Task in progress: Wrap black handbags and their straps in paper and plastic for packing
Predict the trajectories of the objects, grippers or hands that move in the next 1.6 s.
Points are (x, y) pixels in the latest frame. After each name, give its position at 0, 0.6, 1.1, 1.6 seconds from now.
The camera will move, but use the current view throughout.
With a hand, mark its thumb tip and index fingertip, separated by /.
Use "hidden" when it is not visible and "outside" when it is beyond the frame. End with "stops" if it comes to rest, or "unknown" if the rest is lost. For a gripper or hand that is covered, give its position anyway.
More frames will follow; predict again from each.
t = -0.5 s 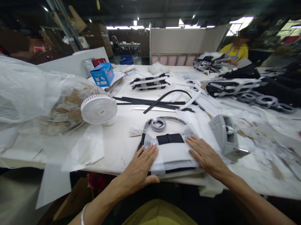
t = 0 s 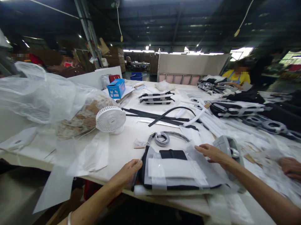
black handbag wrapped in white paper: (173, 167) (172, 169) (163, 152) (165, 156)
left hand: (143, 159)/(145, 161) (151, 162)/(151, 157) (145, 151)/(149, 145) (146, 150)/(150, 145)
right hand: (194, 145)/(198, 146) (187, 146)/(189, 148) unknown

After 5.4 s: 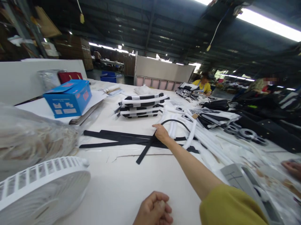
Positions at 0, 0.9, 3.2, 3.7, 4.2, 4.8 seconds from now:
long white paper sleeve: hidden hidden (173, 177) (173, 177) (183, 180) (183, 157)
right hand: (157, 131)/(152, 127) (150, 147)/(145, 139) (294, 179)/(287, 173) outside/(280, 209) outside outside

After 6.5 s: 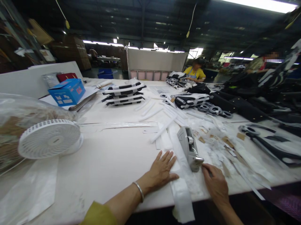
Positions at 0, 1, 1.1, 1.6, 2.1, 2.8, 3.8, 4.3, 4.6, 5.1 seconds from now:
stack of white paper strips: (175, 172) (175, 157) stops
black handbag with gold clasp: hidden hidden hidden (267, 86) (267, 86) (196, 123) (204, 67) (109, 173) (93, 187) (97, 190)
left hand: (179, 177)/(177, 157) (179, 181)/(179, 159) (181, 195)/(182, 171) (177, 190)/(180, 178) (142, 145)/(145, 144) (141, 142)/(144, 143) (139, 141)/(143, 141) (81, 159)/(96, 150) unknown
right hand: (203, 167)/(202, 165) (204, 167)/(202, 165) (204, 167)/(202, 165) (204, 166)/(202, 164) (227, 130)/(222, 126) (189, 123)/(191, 117) (211, 66)/(217, 60) (137, 160)/(138, 156) (122, 209)/(118, 208) (129, 191)/(125, 176)

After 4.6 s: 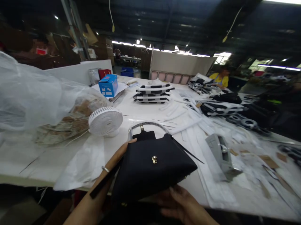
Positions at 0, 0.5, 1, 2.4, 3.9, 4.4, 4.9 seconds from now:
black handbag with gold clasp: (153, 164) (164, 166) (161, 174) (160, 173) (152, 186) outside outside
right hand: (171, 189)/(162, 189) (180, 176)/(172, 163) (166, 198)/(162, 171) (174, 183)/(160, 174) (179, 197)/(172, 188) (188, 183)/(183, 165) outside

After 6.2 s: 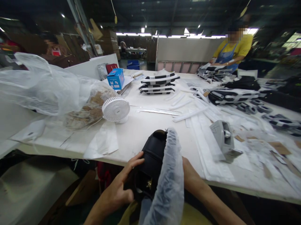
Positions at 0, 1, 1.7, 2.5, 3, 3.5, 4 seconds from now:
black handbag with gold clasp: (154, 166) (162, 150) (157, 153) (159, 132) stops
left hand: (138, 192)/(142, 160) (153, 162)/(150, 149) (133, 136)/(134, 133) (163, 154)/(160, 135) (155, 141)/(151, 130) (152, 140)/(149, 131) (151, 140)/(149, 133)

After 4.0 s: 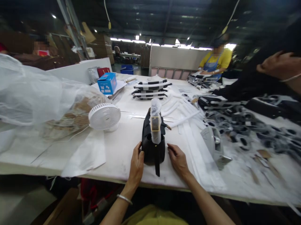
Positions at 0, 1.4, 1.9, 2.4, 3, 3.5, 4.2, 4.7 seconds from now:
black handbag with gold clasp: (154, 141) (155, 138) (155, 138) (155, 138) (155, 138) (155, 138) (155, 138) (151, 133)
right hand: (170, 149)/(167, 145) outside outside (251, 163)/(248, 158) (223, 140)/(224, 141) (211, 170)/(209, 168) outside/(207, 204) outside/(261, 214)

